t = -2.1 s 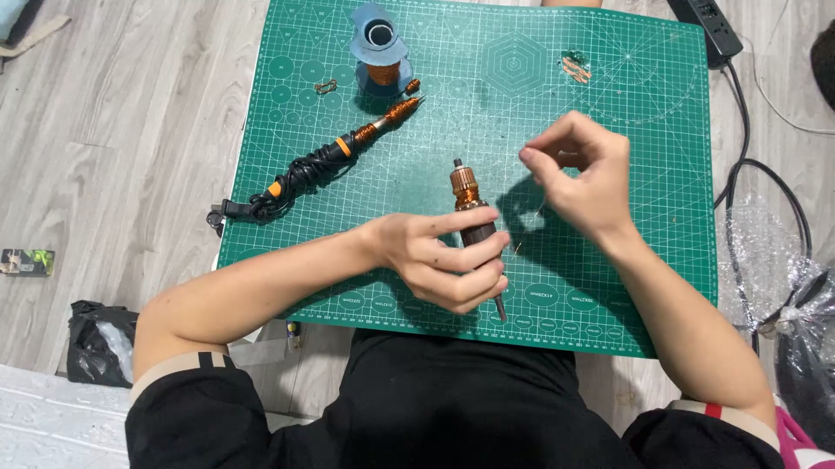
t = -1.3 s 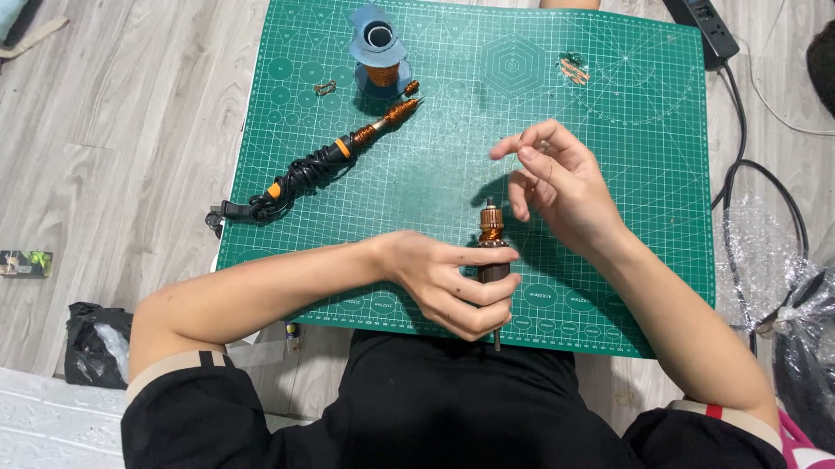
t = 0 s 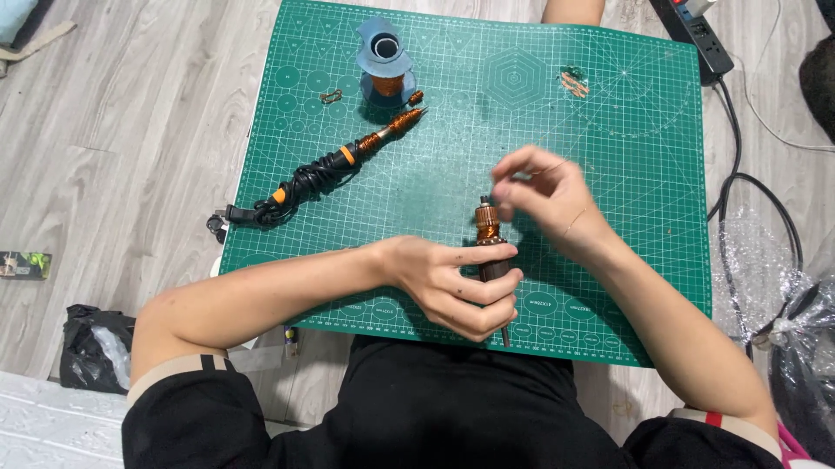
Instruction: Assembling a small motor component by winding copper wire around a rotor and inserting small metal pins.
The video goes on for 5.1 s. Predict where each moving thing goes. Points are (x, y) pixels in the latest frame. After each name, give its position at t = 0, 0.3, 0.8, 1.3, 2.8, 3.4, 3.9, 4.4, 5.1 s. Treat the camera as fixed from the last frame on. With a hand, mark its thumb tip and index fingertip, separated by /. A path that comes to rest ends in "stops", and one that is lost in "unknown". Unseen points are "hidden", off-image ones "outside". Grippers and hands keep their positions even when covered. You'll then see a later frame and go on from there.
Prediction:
copper-wound motor rotor: (493, 262) (492, 257) (497, 275) (485, 217) (475, 202) (458, 180) (452, 148) (451, 148) (471, 187)
left hand: (503, 300)/(511, 306) (506, 298)/(511, 299) (491, 303)/(505, 317) (504, 257)/(509, 258) (503, 213)/(509, 213) (475, 184)/(483, 158) (463, 147)/(471, 122) (462, 146)/(470, 122) (492, 191)/(501, 169)
right hand: (494, 192)/(499, 181) (492, 204)/(498, 198) (487, 200)/(489, 191) (558, 142)/(562, 138) (563, 166)/(511, 161) (513, 183)/(497, 182) (525, 168)/(483, 151) (528, 170)/(498, 157) (515, 172)/(507, 164)

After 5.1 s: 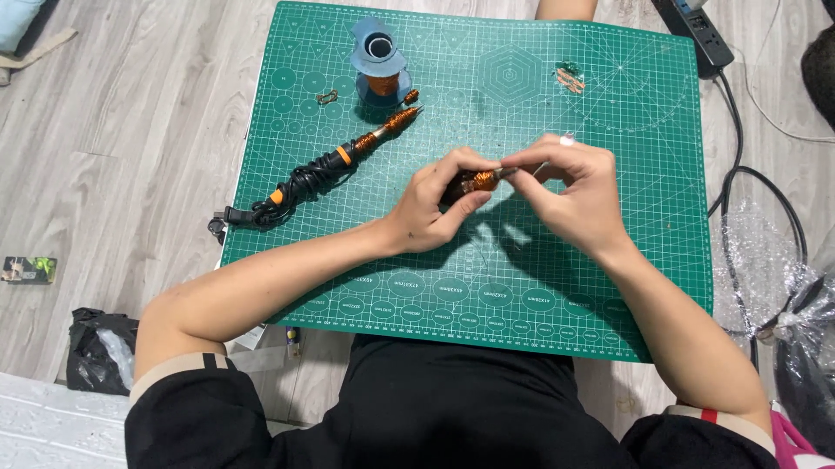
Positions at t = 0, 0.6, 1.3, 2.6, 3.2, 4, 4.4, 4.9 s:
copper-wound motor rotor: (467, 185) (472, 191) (469, 183) (463, 192) (454, 186) (463, 186) (461, 184) (455, 201)
left hand: (489, 189)/(496, 167) (493, 195)/(503, 173) (488, 188)/(498, 166) (496, 198)/(497, 181) (481, 185)/(483, 172) (487, 188)/(495, 170) (485, 184)/(492, 169) (482, 202)/(492, 192)
right hand: (512, 170)/(503, 162) (527, 152)/(521, 167) (567, 124)/(553, 130) (503, 190)/(501, 187) (503, 180)/(492, 181) (517, 179)/(502, 188) (510, 183)/(505, 192) (517, 155)/(499, 178)

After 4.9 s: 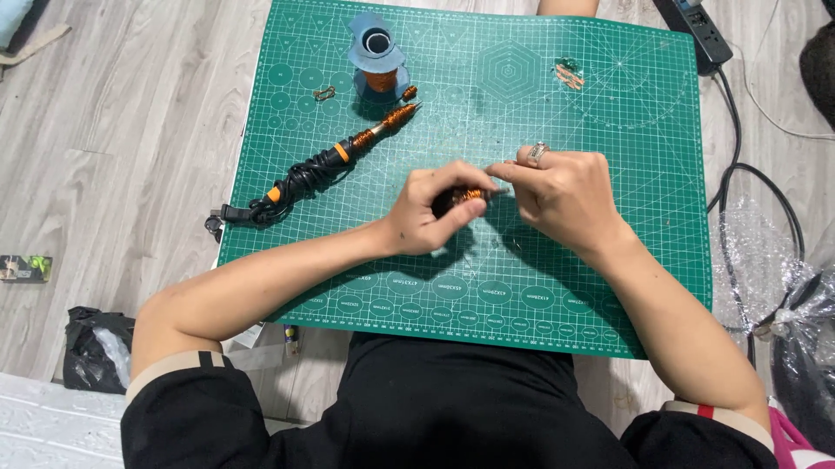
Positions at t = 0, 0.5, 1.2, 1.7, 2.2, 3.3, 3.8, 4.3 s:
copper-wound motor rotor: (455, 199) (453, 170) (472, 197) (474, 205) (469, 207) (459, 174) stops
left hand: (482, 200)/(493, 190) (477, 163)/(478, 151) (494, 197)/(495, 189) (489, 208)/(481, 201) (494, 207)/(478, 203) (483, 170)/(481, 166) stops
right hand: (518, 153)/(500, 176) (508, 181)/(482, 189) (537, 198)/(512, 216) (543, 172)/(505, 187) (534, 196)/(498, 216) (576, 173)/(558, 175) (505, 193)/(490, 175) (501, 172)/(493, 176)

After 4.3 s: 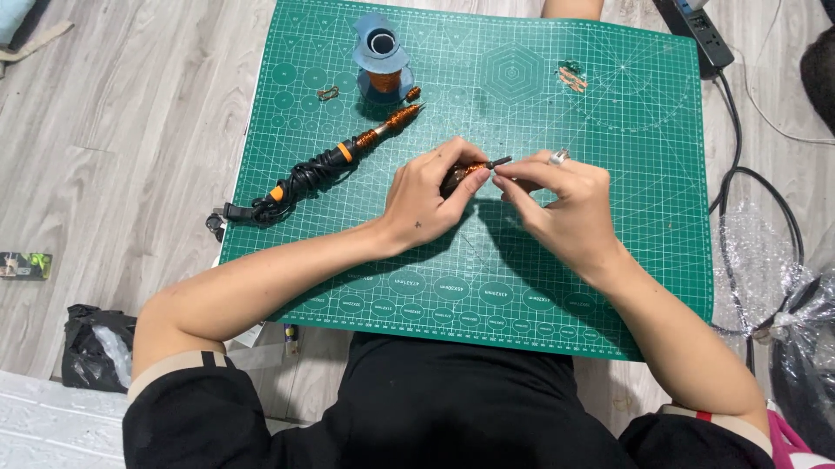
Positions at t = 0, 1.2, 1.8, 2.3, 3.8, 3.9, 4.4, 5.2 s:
left hand: (485, 171)/(484, 163) (491, 178)/(492, 171) (490, 188)/(492, 179) (485, 179)/(488, 172) (483, 175)/(485, 166) (484, 175)/(486, 166) (483, 175)/(487, 167) (487, 187)/(497, 180)
right hand: (503, 173)/(495, 178) (517, 187)/(501, 191) (521, 190)/(510, 197) (528, 175)/(517, 178) (486, 212)/(480, 190) (481, 217)/(479, 188) (501, 188)/(488, 186) (505, 172)/(500, 190)

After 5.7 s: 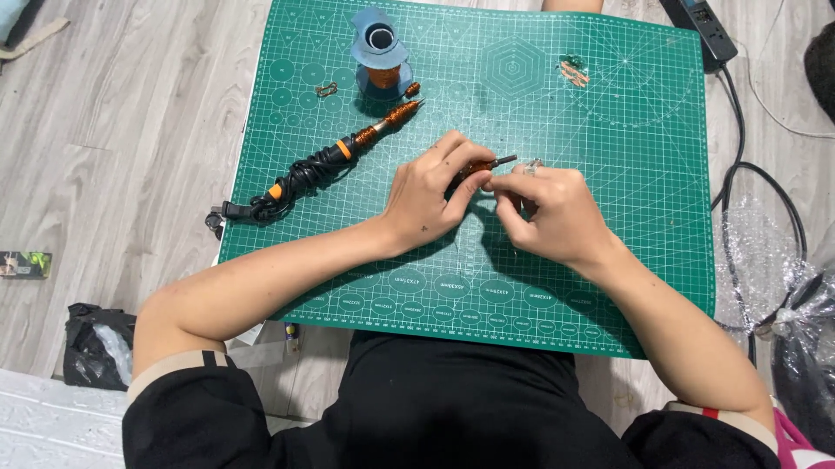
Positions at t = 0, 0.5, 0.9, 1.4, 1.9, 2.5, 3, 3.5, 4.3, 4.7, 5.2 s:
copper-wound motor rotor: (467, 172) (469, 187) (471, 193) (470, 202) (467, 174) (468, 190) (466, 195) (457, 174) (446, 160) (449, 161) (455, 157)
left hand: (488, 170)/(495, 161) (491, 184)/(489, 181) (490, 191)/(484, 189) (492, 208)/(502, 192) (488, 172)/(493, 162) (492, 189)/(493, 177) (494, 200)/(499, 185) (485, 172)/(486, 161) (474, 149)/(476, 140) (471, 158)/(481, 137) (474, 156)/(485, 132)
right hand: (507, 188)/(491, 190) (513, 183)/(489, 188) (503, 181)/(481, 185) (520, 168)/(510, 167) (521, 168)/(498, 179) (514, 166)/(502, 168) (502, 180)/(499, 170) (502, 186)/(492, 184) (504, 182)/(476, 182) (508, 180)/(482, 181) (521, 176)/(490, 181)

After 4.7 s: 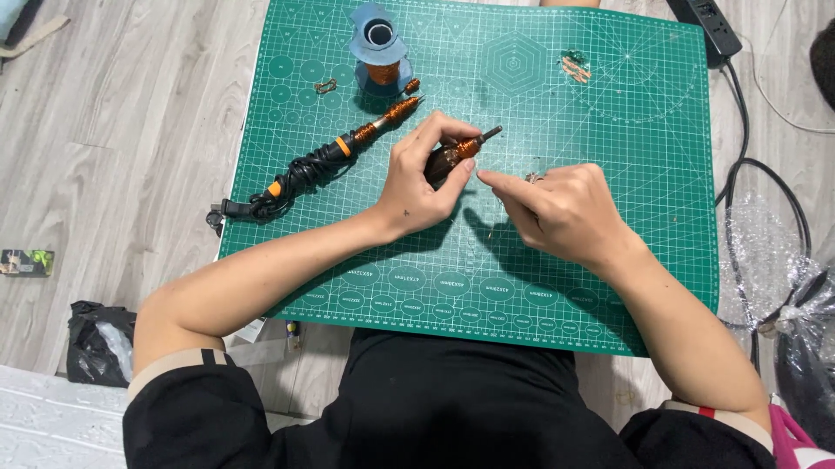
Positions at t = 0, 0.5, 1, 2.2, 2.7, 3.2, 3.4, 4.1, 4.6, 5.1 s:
copper-wound motor rotor: (449, 158) (455, 154) (468, 165) (455, 156) (449, 150) (464, 168) (464, 168) (465, 176) (448, 150) (458, 177)
left hand: (472, 155)/(482, 134) (475, 153)/(486, 129) (485, 168)/(489, 146) (475, 155)/(484, 134) (476, 152)/(474, 133) (481, 170)/(486, 148) (487, 169)/(490, 151) (488, 179)/(493, 163) (475, 145)/(476, 133) (490, 180)/(490, 164)
right hand: (509, 177)/(483, 178) (522, 173)/(491, 178) (508, 177)/(495, 189) (555, 148)/(548, 146) (628, 125)/(613, 114) (536, 171)/(517, 129) (520, 157)/(509, 164) (579, 125)/(542, 124) (576, 161)/(549, 173) (547, 178)/(530, 180)

